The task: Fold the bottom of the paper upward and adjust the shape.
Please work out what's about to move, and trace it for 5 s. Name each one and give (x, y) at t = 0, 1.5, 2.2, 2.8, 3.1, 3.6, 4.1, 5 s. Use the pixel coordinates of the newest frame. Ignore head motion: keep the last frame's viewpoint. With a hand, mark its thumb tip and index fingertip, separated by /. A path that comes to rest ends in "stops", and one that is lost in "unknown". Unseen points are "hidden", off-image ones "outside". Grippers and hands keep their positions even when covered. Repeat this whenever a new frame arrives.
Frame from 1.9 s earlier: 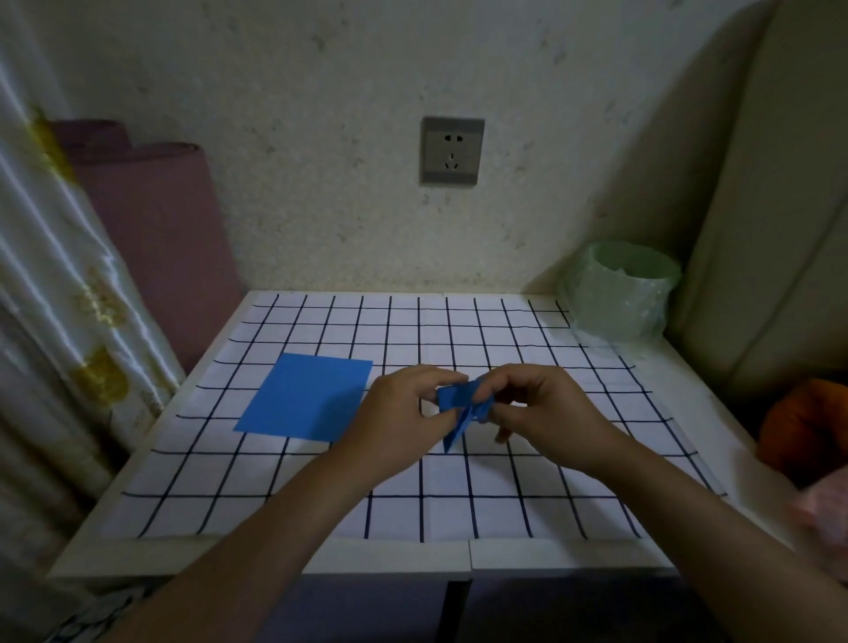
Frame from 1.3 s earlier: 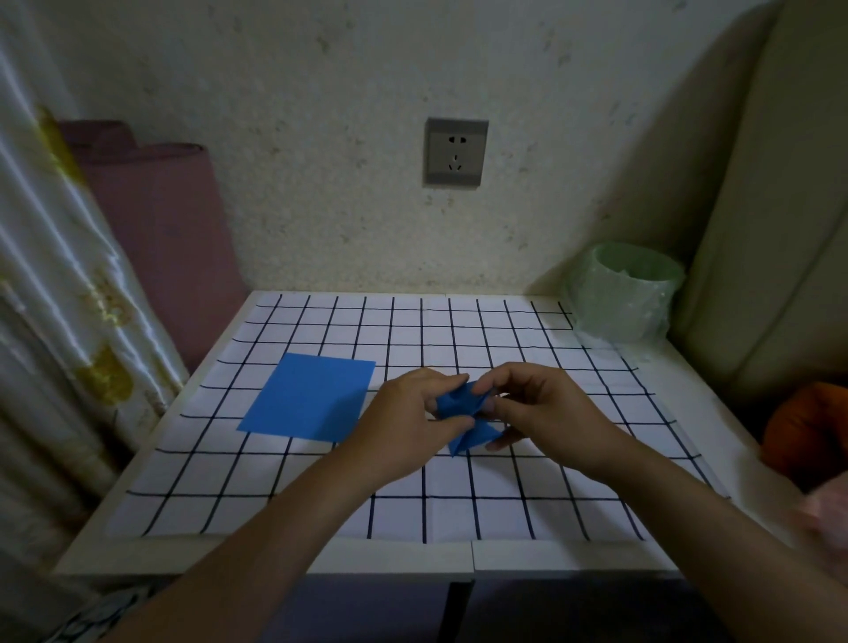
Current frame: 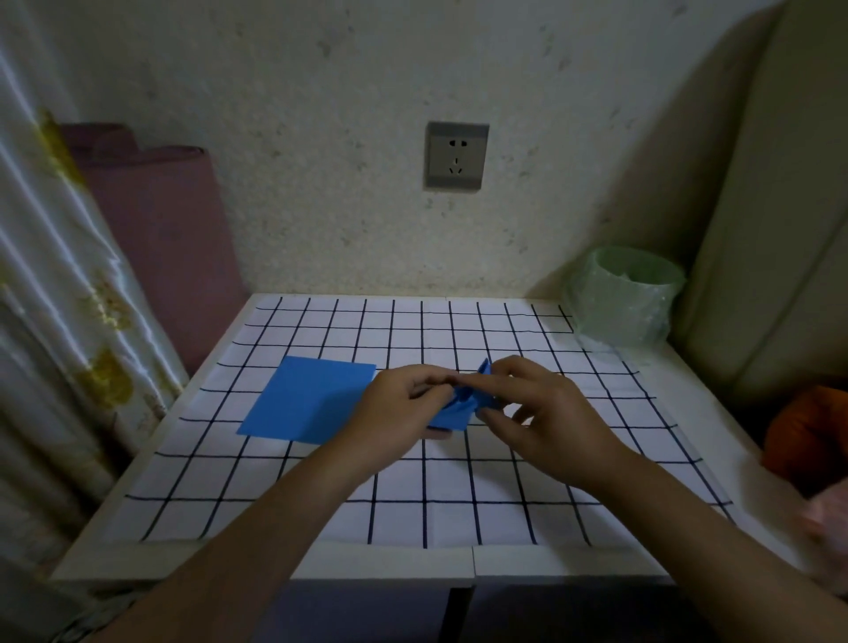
small folded blue paper: (464, 400) (477, 409) (483, 412) (480, 411) (483, 411) (474, 392) (486, 401) (474, 414)
left hand: (448, 386)/(469, 379) (465, 402)/(475, 372) (464, 404)/(475, 374) (484, 428)/(485, 380) (481, 423)/(484, 379) (474, 407)/(471, 360) (484, 407)/(486, 373) (475, 394)/(480, 394)
right hand: (482, 412)/(457, 369) (475, 404)/(475, 386) (487, 403)/(481, 403) (481, 421)/(477, 416) (477, 411)/(475, 409) (481, 392)/(468, 400) (476, 412)/(477, 411) (491, 427)/(485, 431)

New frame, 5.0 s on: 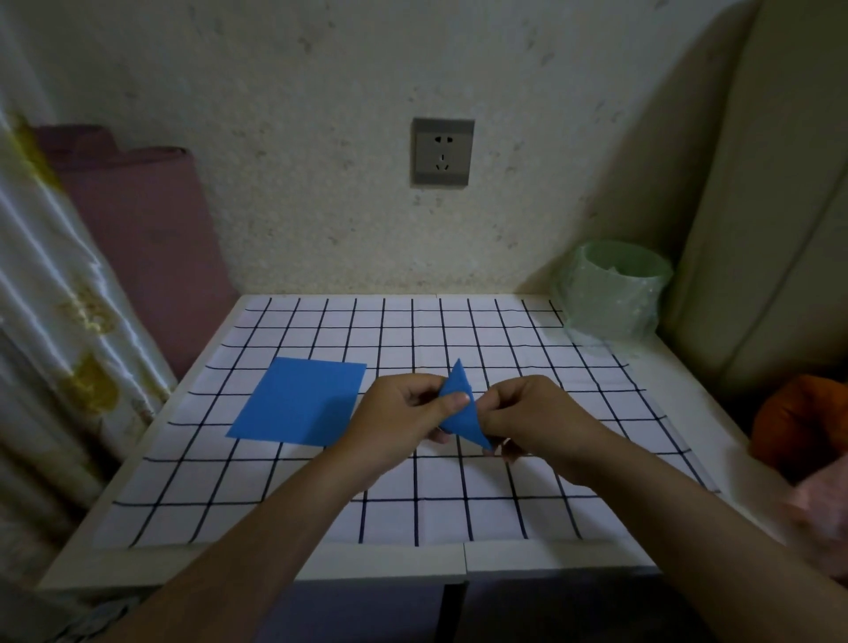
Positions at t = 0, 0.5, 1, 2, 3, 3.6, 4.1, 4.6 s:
small folded blue paper: (462, 411) (453, 400) (449, 407) (448, 438) (443, 440) (435, 444) (441, 446) (446, 446)
left hand: (463, 391)/(469, 391) (446, 376)/(458, 386) (446, 406)/(455, 397) (451, 478)/(459, 439) (440, 478)/(447, 451) (403, 467)/(409, 463) (426, 443)/(447, 433) (423, 451)/(451, 419)
right hand: (480, 423)/(474, 428) (467, 399)/(465, 408) (471, 420)/(470, 415) (481, 472)/(461, 446) (458, 471)/(442, 463) (460, 464)/(444, 461) (461, 466)/(439, 454) (487, 467)/(465, 454)

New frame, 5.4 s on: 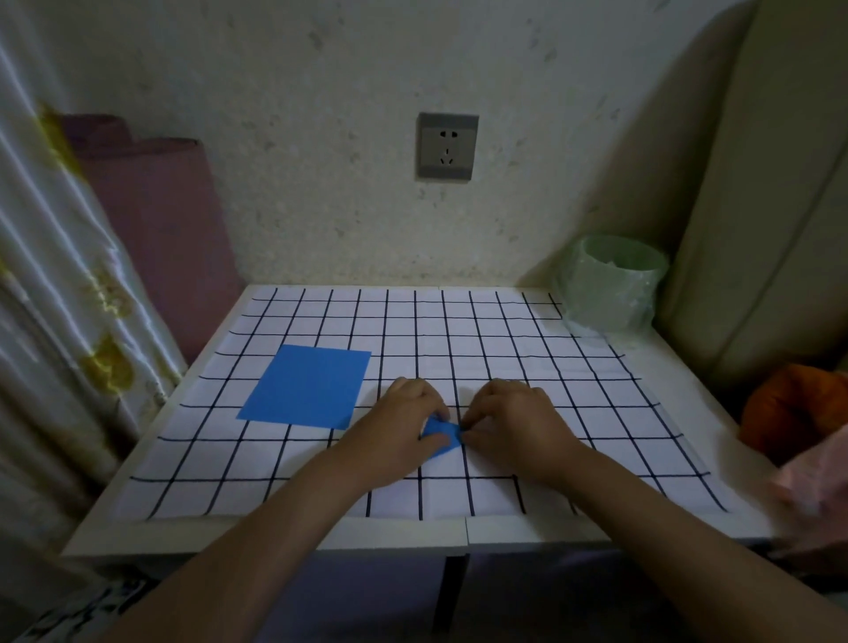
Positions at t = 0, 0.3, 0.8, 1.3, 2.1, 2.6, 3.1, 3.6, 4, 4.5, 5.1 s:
small folded blue paper: (443, 434) (439, 435) (435, 426) (441, 429) (444, 399) (456, 417) (463, 414) (461, 434) stops
left hand: (449, 433)/(453, 415) (444, 433)/(454, 404) (452, 442)/(441, 418) (448, 400)/(446, 404) (437, 375)/(437, 377) (452, 393)/(459, 396) (423, 409)/(432, 417) (446, 430)/(457, 420) (439, 453)/(473, 435) (450, 460)/(474, 435) (451, 461)/(472, 437)
right hand: (459, 430)/(457, 420) (451, 437)/(447, 417) (449, 430)/(447, 420) (458, 396)/(460, 412) (470, 384)/(469, 400) (459, 382)/(458, 400) (471, 385)/(468, 396) (455, 409)/(461, 419) (487, 440)/(473, 441) (513, 444)/(507, 448) (510, 453)/(494, 448)

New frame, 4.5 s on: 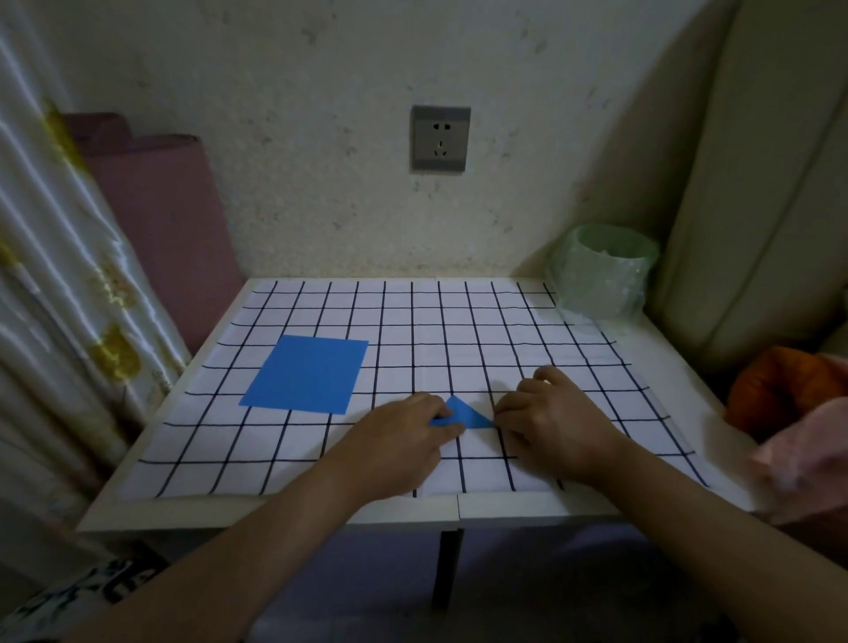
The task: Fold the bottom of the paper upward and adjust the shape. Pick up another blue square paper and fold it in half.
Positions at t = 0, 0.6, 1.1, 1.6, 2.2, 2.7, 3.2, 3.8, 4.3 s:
small folded blue paper: (460, 415) (459, 414) (450, 413) (444, 417) (453, 409) (451, 341) (448, 328) (444, 318) (444, 318)
left hand: (442, 441)/(465, 418) (443, 442)/(464, 420) (441, 443)/(456, 428) (411, 447)/(421, 437) (444, 419)/(446, 397) (440, 345)/(443, 341) (431, 329)/(430, 336) (417, 318)/(424, 315) (417, 325)/(422, 310)
right hand: (503, 425)/(498, 430) (500, 434)/(485, 430) (480, 438)/(460, 422) (465, 437)/(457, 438) (467, 420)/(463, 393) (459, 348)/(460, 339) (461, 330)/(462, 325) (467, 316)/(458, 314) (465, 326)/(454, 312)

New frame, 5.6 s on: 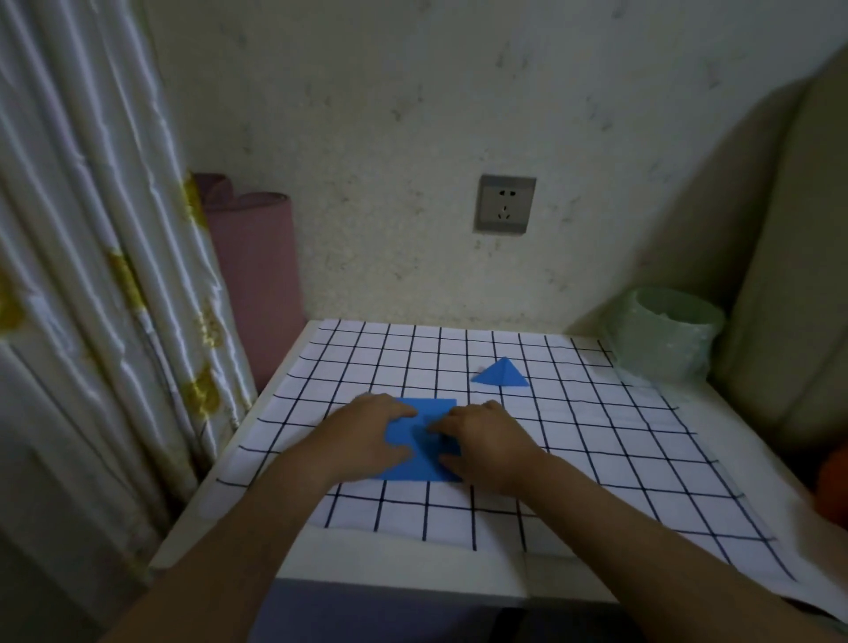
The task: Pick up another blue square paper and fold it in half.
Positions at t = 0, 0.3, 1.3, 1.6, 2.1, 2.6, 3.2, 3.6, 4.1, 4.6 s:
blue square paper: (419, 439) (449, 448) (500, 453) (505, 452) (504, 454) (509, 446) (482, 463) (484, 447) (502, 450) (511, 452)
left hand: (415, 447)/(416, 401) (451, 498)/(448, 437) (484, 475)/(494, 443) (491, 452)/(489, 456) (517, 461)/(488, 416) (500, 402)/(480, 403) (470, 417)/(475, 407) (481, 411)/(491, 410) (494, 422)/(500, 411) (503, 424)/(506, 401)
right hand: (436, 455)/(426, 421) (467, 491)/(464, 441) (545, 481)/(521, 457) (536, 460)/(549, 469) (526, 454)/(529, 414) (555, 458)/(542, 442) (541, 488)/(521, 458) (518, 450)/(525, 460) (527, 433)/(530, 429) (534, 421)/(521, 428)

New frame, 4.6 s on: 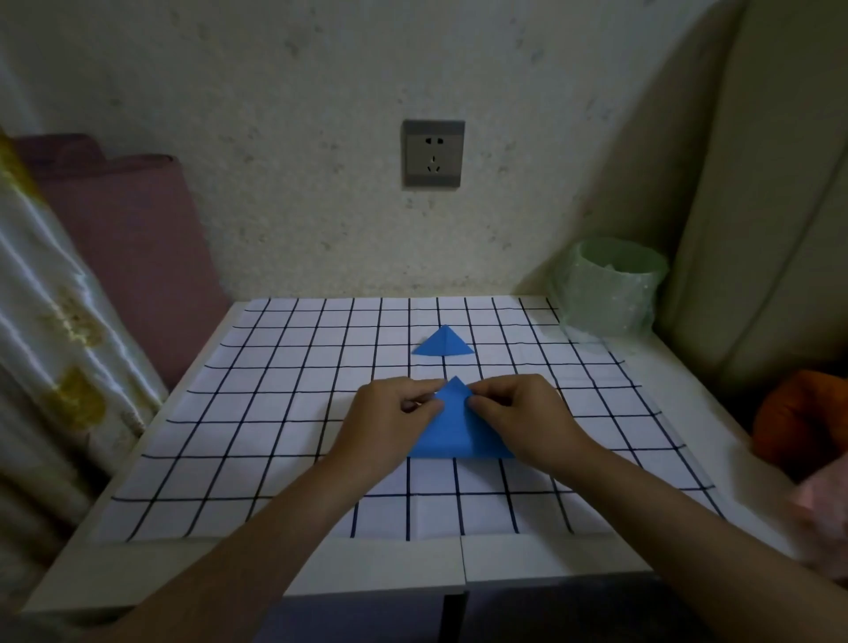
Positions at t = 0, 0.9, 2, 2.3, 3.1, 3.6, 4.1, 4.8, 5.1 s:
blue square paper: (456, 426) (468, 442) (462, 446) (470, 448) (453, 445) (463, 448) (453, 454) (460, 451) (464, 451)
left hand: (438, 400)/(441, 374) (443, 414)/(448, 396) (451, 423)/(463, 424) (441, 447)/(466, 449) (447, 504)/(462, 492) (438, 503)/(470, 468) (364, 488)/(385, 469) (472, 515)/(473, 473) (492, 528)/(480, 480)
right hand: (471, 394)/(456, 403) (467, 412)/(469, 415) (468, 413)/(452, 410) (473, 416)/(456, 416) (460, 452)/(457, 427) (480, 499)/(467, 479) (478, 499)/(469, 473) (480, 503)/(472, 488) (499, 500)/(492, 485)

